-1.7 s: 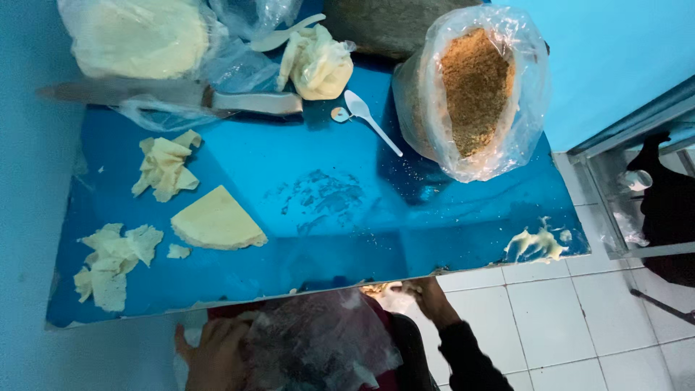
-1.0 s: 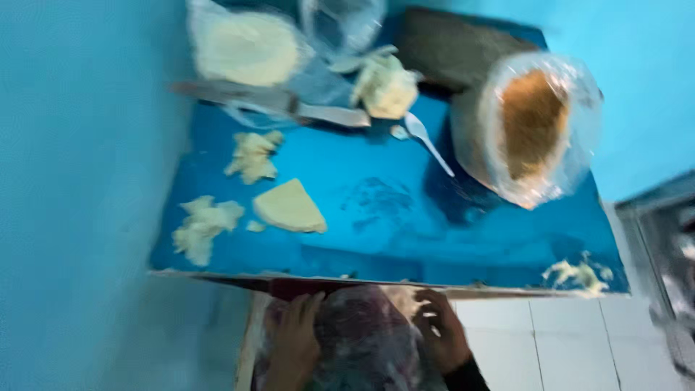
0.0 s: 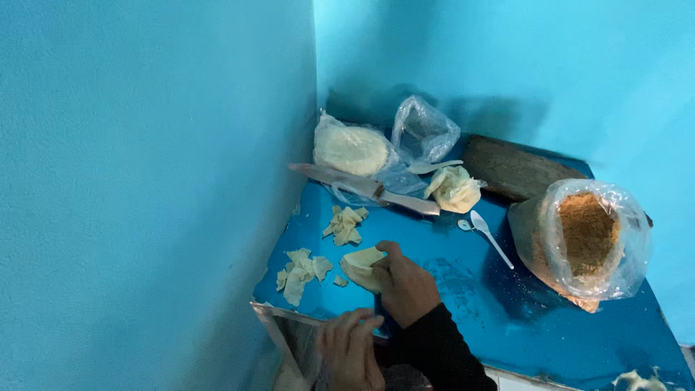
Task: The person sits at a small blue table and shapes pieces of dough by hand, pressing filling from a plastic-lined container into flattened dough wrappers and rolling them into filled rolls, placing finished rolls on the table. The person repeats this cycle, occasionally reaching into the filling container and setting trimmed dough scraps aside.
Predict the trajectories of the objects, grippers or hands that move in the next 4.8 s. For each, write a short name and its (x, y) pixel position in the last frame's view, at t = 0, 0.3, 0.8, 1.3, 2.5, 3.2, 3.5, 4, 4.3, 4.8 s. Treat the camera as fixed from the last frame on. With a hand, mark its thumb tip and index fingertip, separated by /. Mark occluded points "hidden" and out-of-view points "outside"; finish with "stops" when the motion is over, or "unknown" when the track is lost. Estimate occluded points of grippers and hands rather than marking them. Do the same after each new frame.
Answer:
thin dough wrapper: (364, 262) (364, 259) (480, 241) (453, 321) (444, 334) stops
left hand: (369, 332)/(379, 320) (371, 312)/(371, 277) (372, 311)/(370, 276) (443, 326)/(440, 316) (414, 356)/(428, 343) (421, 344)/(431, 338) (423, 347)/(428, 339) (422, 347)/(427, 337) (428, 347)/(428, 341) (432, 354)/(424, 347)
right hand: (378, 272)/(381, 248) (382, 263)/(389, 244) (500, 237)/(516, 218) (467, 317)/(464, 284) outside (467, 324)/(458, 308) (505, 328)/(485, 320) (575, 259)/(566, 219) (573, 244)/(580, 203) (462, 314)/(467, 278)

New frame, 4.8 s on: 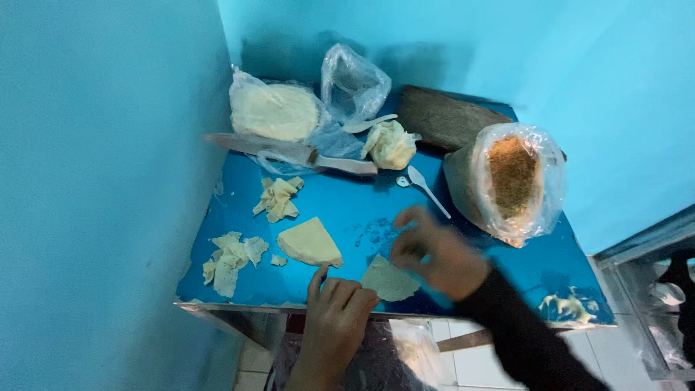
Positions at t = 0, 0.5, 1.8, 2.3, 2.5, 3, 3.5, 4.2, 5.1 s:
thin dough wrapper: (389, 281) (385, 278) (384, 277) (379, 271) (378, 272) (380, 271) (380, 269) (368, 255) (437, 260)
left hand: (377, 304)/(370, 299) (376, 301)/(369, 298) (375, 307)/(380, 302) (367, 284)/(372, 276) (366, 277)/(368, 272) (363, 274)/(371, 273) (366, 273)/(366, 270) (375, 265)/(348, 228) (312, 290)/(311, 245)
right hand: (400, 262)/(403, 228) (407, 288)/(396, 251) (406, 295)/(408, 261) (388, 286)/(379, 234) (382, 272)/(373, 217) (388, 274)/(387, 224) (387, 279)/(379, 237) (380, 268)/(375, 225) (321, 232)/(326, 196)

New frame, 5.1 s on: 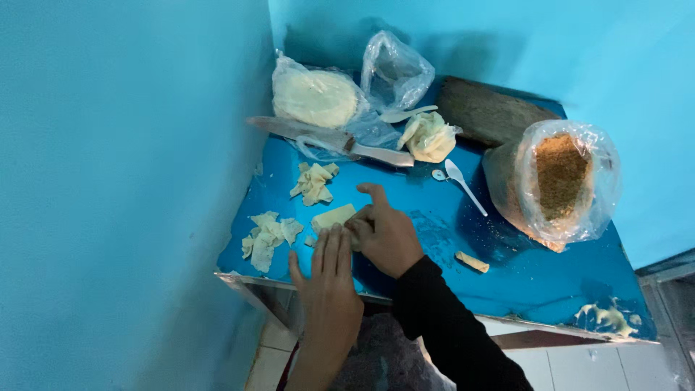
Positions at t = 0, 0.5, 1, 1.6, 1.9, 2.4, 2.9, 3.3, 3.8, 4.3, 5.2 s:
thin dough wrapper: (339, 218) (339, 221) (432, 245) (431, 305) (424, 297) (456, 230) (426, 270) (399, 254) (421, 276) (418, 270) (426, 272)
thin dough wrapper: hidden hidden hidden hidden hidden (377, 279) (399, 265) (380, 242) (426, 251) (416, 265) (425, 269)
left hand: (340, 279)/(342, 235) (344, 279)/(344, 240) (374, 267)/(369, 242) (420, 287)/(411, 280) (416, 291)/(409, 271) (366, 277)/(368, 272) (387, 270)/(391, 262) (370, 248)/(374, 241) (407, 250)/(411, 241) (395, 259)/(387, 257) (412, 281)/(410, 277)
right hand: (353, 223)/(360, 187) (354, 221)/(365, 184) (452, 238)/(457, 202) (435, 292)/(442, 249) (437, 292)/(445, 250) (468, 247)/(489, 218) (435, 263)/(453, 224) (418, 270)/(408, 227) (437, 255)/(457, 212) (434, 279)/(443, 234) (446, 286)/(448, 246)

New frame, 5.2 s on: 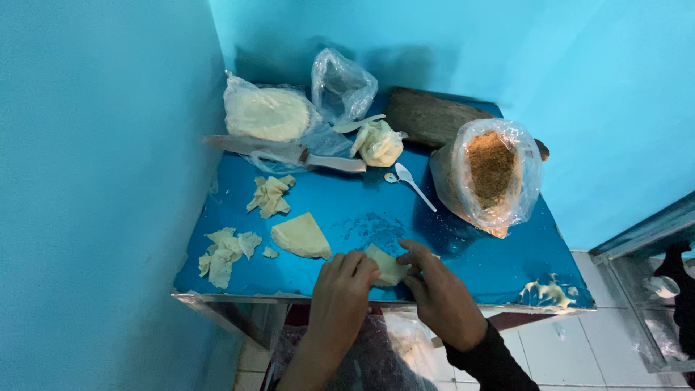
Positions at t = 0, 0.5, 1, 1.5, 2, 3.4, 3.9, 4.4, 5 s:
thin dough wrapper: (384, 267) (382, 277) (381, 273) (384, 272) (384, 268) (385, 271) (382, 268) (370, 268) (377, 267)
left hand: (374, 278)/(371, 275) (361, 301)/(360, 290) (365, 303)/(364, 287) (365, 299)/(369, 286) (365, 296)/(369, 285) (361, 291)/(363, 277) (367, 284)/(354, 278) (360, 281)/(354, 278) (364, 273)/(355, 273)
right hand: (405, 279)/(403, 241) (553, 327)/(531, 283) (464, 295)/(432, 269) (406, 260)/(373, 244) (418, 264)/(372, 246) (479, 177)/(480, 136) (484, 166)/(494, 136) (379, 279)/(373, 245) (391, 297)/(390, 246)

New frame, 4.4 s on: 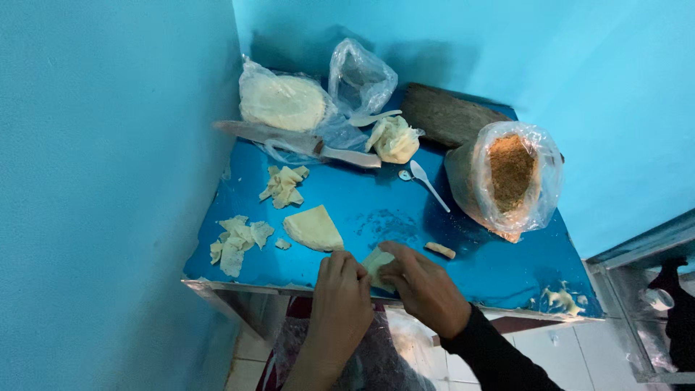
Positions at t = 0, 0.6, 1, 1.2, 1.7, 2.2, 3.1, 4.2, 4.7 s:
left hand: (366, 279)/(361, 276) (372, 271)/(362, 271) (368, 263)/(360, 262) (371, 271)/(364, 264) (380, 292)/(382, 267) (376, 293)/(391, 275) (389, 296)/(389, 276) (388, 278)/(386, 283) (388, 274)/(386, 283)
right hand: (387, 278)/(383, 245) (397, 297)/(401, 246) (407, 282)/(406, 254) (414, 279)/(414, 252) (409, 281)/(412, 248) (416, 277)/(421, 242) (414, 273)/(410, 243) (427, 277)/(432, 246) (415, 283)/(421, 247)

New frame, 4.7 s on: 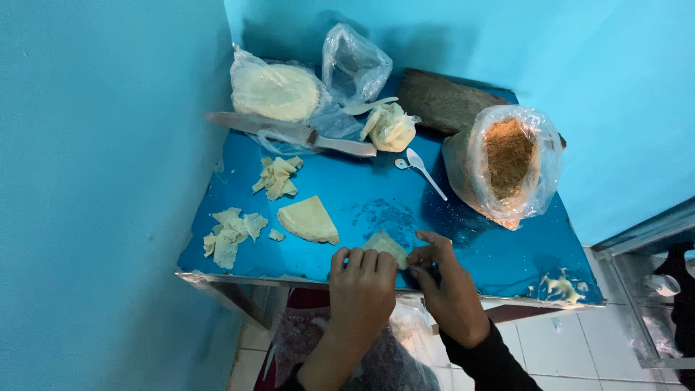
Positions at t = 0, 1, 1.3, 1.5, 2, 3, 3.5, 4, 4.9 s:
left hand: (385, 264)/(383, 272) (371, 277)/(376, 267) (367, 268)/(374, 261) (366, 263)/(371, 262) (363, 262)/(373, 258) (370, 254)/(369, 257) (366, 251)/(370, 248) (376, 284)/(371, 256) (372, 281)/(368, 265)
right hand: (414, 273)/(420, 236) (403, 263)/(402, 228) (391, 286)/(390, 236) (391, 260)/(381, 219) (402, 266)/(385, 224) (390, 260)/(389, 222) (389, 261)/(384, 215) (410, 275)/(400, 239) (401, 247)/(395, 209)

